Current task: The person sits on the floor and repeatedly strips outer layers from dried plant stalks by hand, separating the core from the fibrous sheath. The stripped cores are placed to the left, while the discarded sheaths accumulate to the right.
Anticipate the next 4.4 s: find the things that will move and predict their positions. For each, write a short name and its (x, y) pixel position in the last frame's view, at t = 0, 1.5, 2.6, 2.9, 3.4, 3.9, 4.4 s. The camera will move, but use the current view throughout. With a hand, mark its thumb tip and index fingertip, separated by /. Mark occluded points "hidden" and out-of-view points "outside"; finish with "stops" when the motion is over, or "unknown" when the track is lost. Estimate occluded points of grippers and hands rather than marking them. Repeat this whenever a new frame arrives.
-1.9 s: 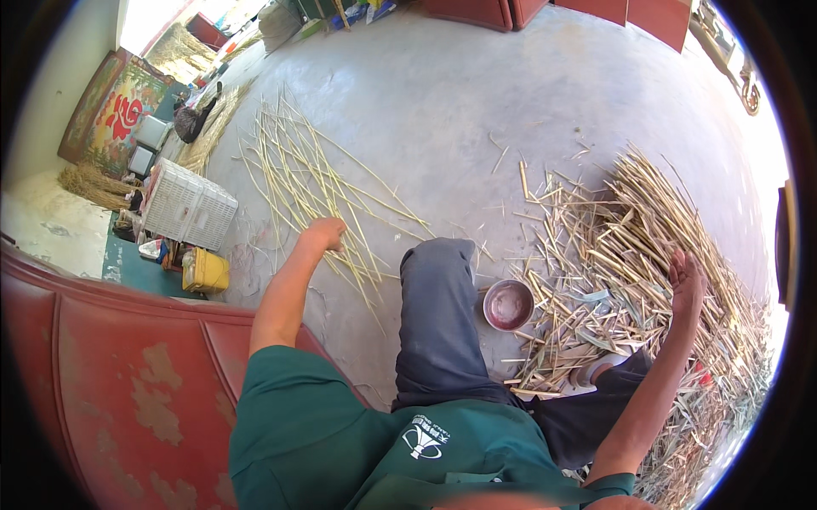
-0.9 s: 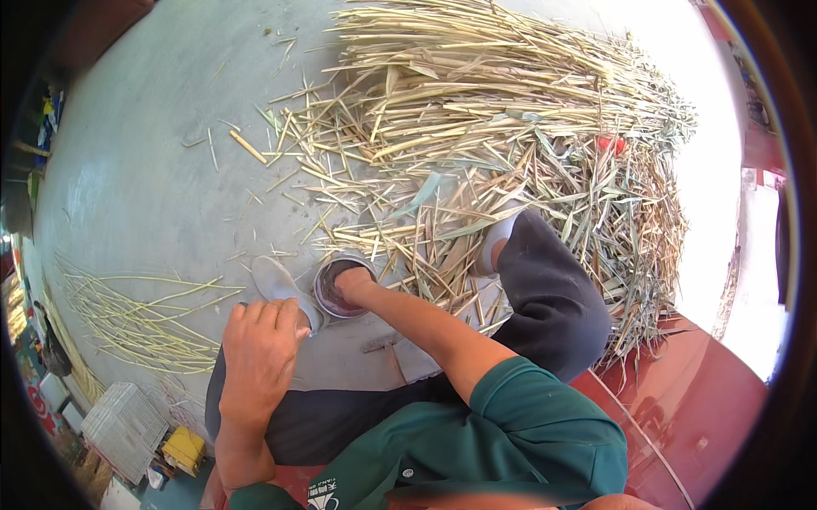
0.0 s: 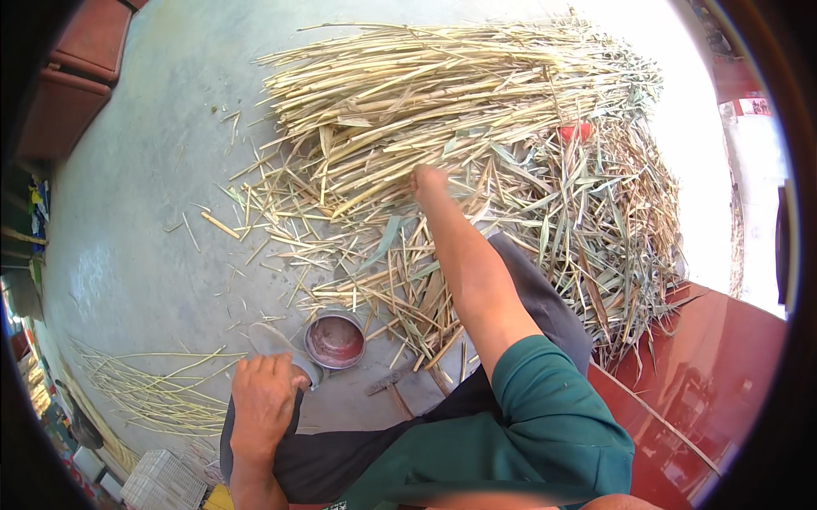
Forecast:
long dried stalk with green leaves: (440, 159) (283, 230) (279, 237) (245, 241) (283, 235) (300, 222) (317, 226)
left hand: (302, 384)/(289, 358) (203, 303)/(191, 305) (243, 277)/(230, 277) (196, 302)/(183, 290) (170, 283)/(167, 272) (245, 270)/(235, 264) (285, 271)/(273, 252)
right hand: (415, 166)/(418, 169) (394, 142)/(395, 156) (322, 184)/(320, 189) (386, 143)/(376, 147) (371, 168)/(368, 167) (375, 163)/(371, 168) (392, 174)/(367, 158)

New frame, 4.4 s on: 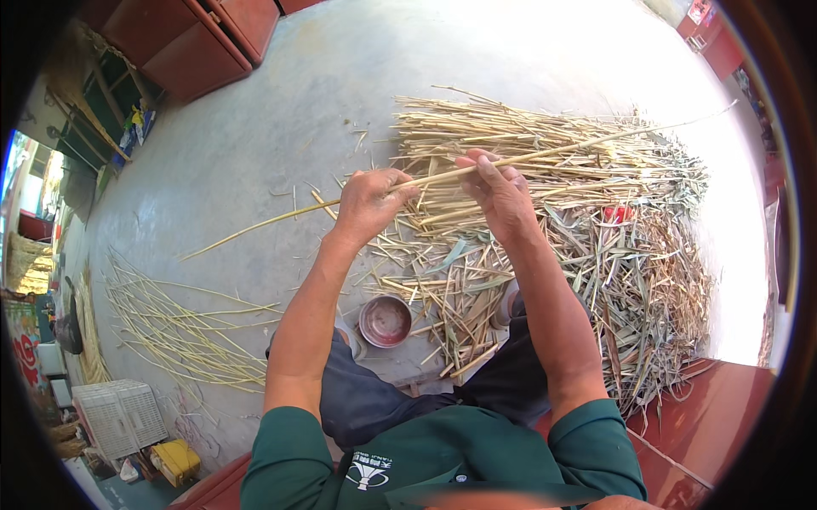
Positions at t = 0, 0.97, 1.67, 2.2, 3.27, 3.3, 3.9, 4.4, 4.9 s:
long dried stalk with green leaves: (440, 176) (444, 182) (469, 161) (452, 168) (453, 165) (449, 164) (442, 170) (448, 169) (423, 183)
left hand: (413, 195)/(407, 186) (394, 176)/(380, 160) (412, 180)/(407, 172) (421, 185)/(419, 174) (384, 186)/(376, 184) (374, 185)/(366, 184) (385, 195)/(380, 189) (411, 187)/(408, 183) (334, 139)/(330, 146)
right hand: (485, 157)/(473, 153) (468, 168)/(464, 167) (464, 163)/(463, 158) (474, 160)/(466, 158) (498, 152)/(492, 153) (507, 148)/(500, 151) (495, 149)/(490, 155) (479, 157)/(466, 167) (490, 158)/(485, 163)

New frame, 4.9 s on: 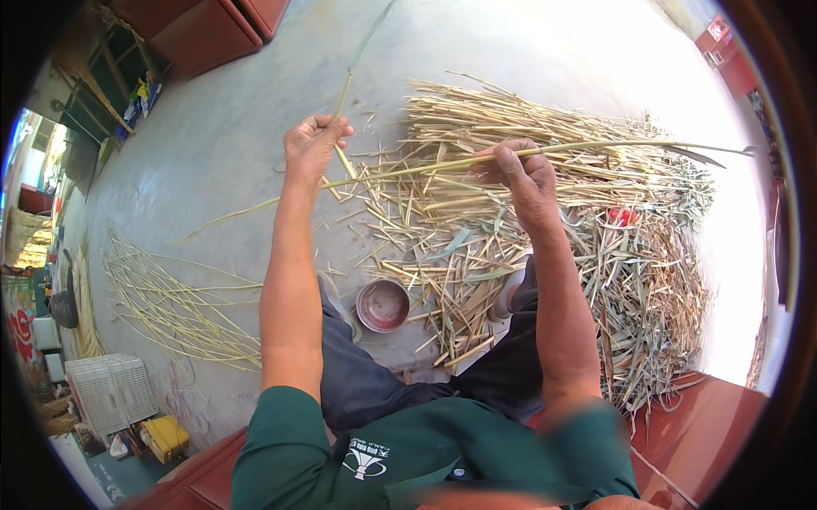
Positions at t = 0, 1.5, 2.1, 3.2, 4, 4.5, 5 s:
long dried stalk with green leaves: (434, 167) (450, 164) (420, 163) (429, 170) (285, 245) hidden hidden
left hand: (344, 116)/(340, 123) (411, 174)/(402, 173) (385, 177)/(376, 175) (343, 192)/(335, 187) (301, 246)/(293, 243) (199, 322)/(200, 323) (347, 294)/(341, 288)
right hand: (505, 147)/(499, 152) (501, 147)/(494, 148) (549, 137)/(542, 140) (568, 155)/(574, 152) (363, 447)/(294, 360) (245, 433)/(207, 382) (451, 240)/(449, 237)

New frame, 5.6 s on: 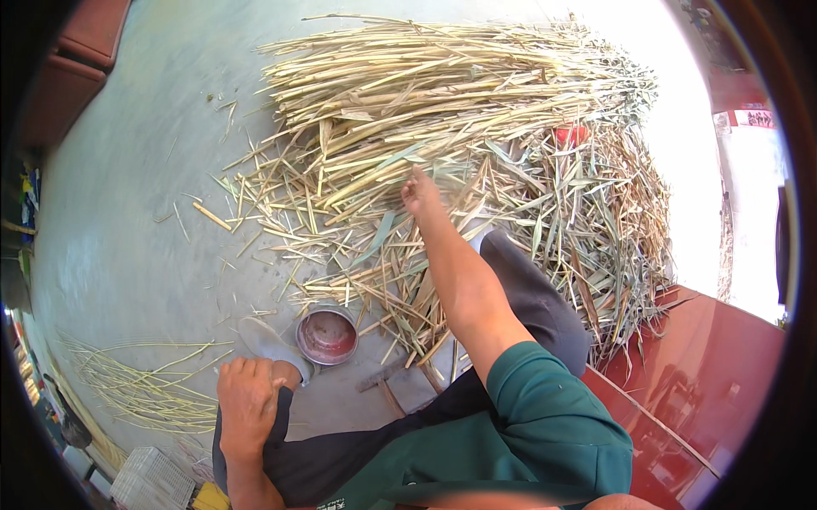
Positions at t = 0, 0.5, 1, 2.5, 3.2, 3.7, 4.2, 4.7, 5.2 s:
long crooked dried stalk: hidden (456, 157) (456, 111) (442, 174) (461, 199) (470, 200) (480, 150) (465, 160) (475, 179)
left hand: (281, 384)/(271, 371) (279, 378)/(266, 363) (280, 326)/(266, 307) (278, 265)/(259, 257) (343, 247)/(326, 243) (353, 257)/(328, 252) (294, 251)/(275, 251) (253, 282)/(236, 284) (337, 272)/(323, 250)
right hand: (413, 168)/(413, 173) (458, 155)/(452, 149) (436, 107)/(430, 112) (416, 161)/(407, 177) (408, 199)/(388, 187) (422, 197)/(401, 198) (598, 124)/(578, 125) (537, 105)/(521, 109) (412, 228)/(388, 224)

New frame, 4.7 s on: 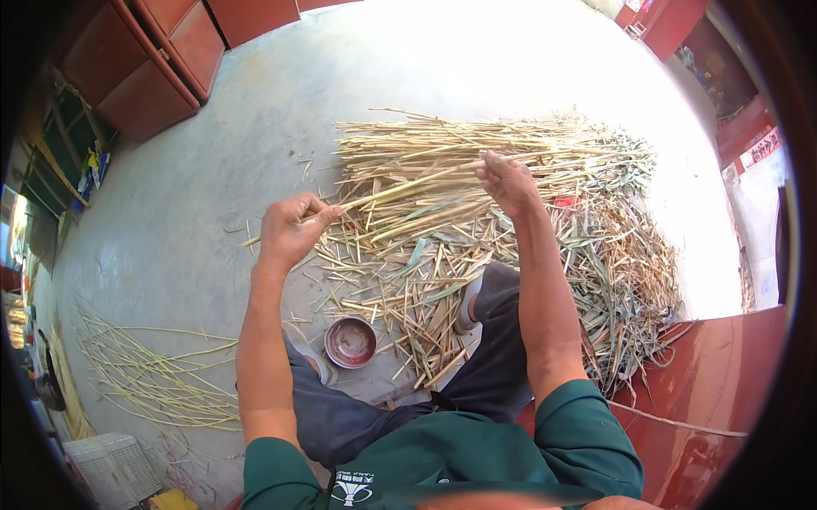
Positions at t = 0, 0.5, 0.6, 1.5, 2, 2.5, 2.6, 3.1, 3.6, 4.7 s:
long crooked dried stalk: (447, 172) (447, 171) (445, 171) (426, 167) (411, 173) (386, 203) (385, 199) (379, 205) (372, 198) (373, 208)
left hand: (338, 212)/(325, 218) (382, 215)/(376, 208) (381, 212)/(378, 207) (337, 209)/(324, 226) (311, 221)/(299, 225) (369, 215)/(360, 209) (363, 214)/(356, 213) (322, 231)/(315, 236) (319, 230)/(311, 226) (352, 222)/(347, 224)
right hand: (490, 151)/(485, 157) (418, 186)/(409, 194) (423, 193)/(419, 197) (496, 152)/(489, 142) (517, 140)/(507, 144) (407, 182)/(397, 190) (411, 181)/(403, 188) (505, 152)/(494, 152) (488, 147)/(486, 159) (416, 180)/(404, 178)

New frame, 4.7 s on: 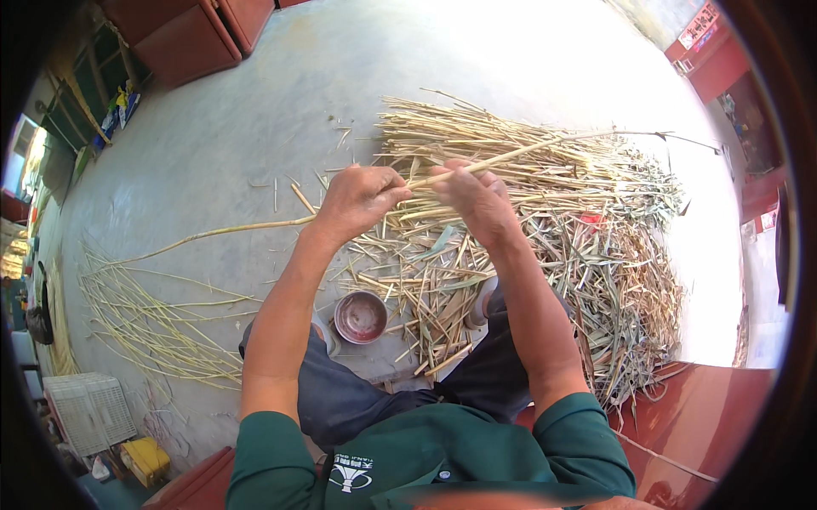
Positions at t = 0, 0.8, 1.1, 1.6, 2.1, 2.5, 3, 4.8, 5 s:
long crooked dried stalk: (421, 184) (430, 178) (431, 179) (424, 170) (428, 169) (426, 171) (426, 173) (396, 157) (390, 173)
left hand: (399, 194)/(392, 195) (399, 192)/(390, 191) (403, 193)/(390, 192) (384, 183)/(378, 180) (369, 187)/(364, 185) (424, 184)/(421, 185) (404, 155)/(398, 154) (412, 166)/(407, 164) (412, 177)/(406, 177)
right hand: (469, 165)/(456, 161) (497, 155)/(489, 160) (500, 153)/(496, 165) (521, 150)/(514, 162) (583, 149)/(576, 160) (539, 150)/(531, 149) (501, 160)/(494, 158) (536, 159)/(530, 145) (486, 162)/(479, 152)

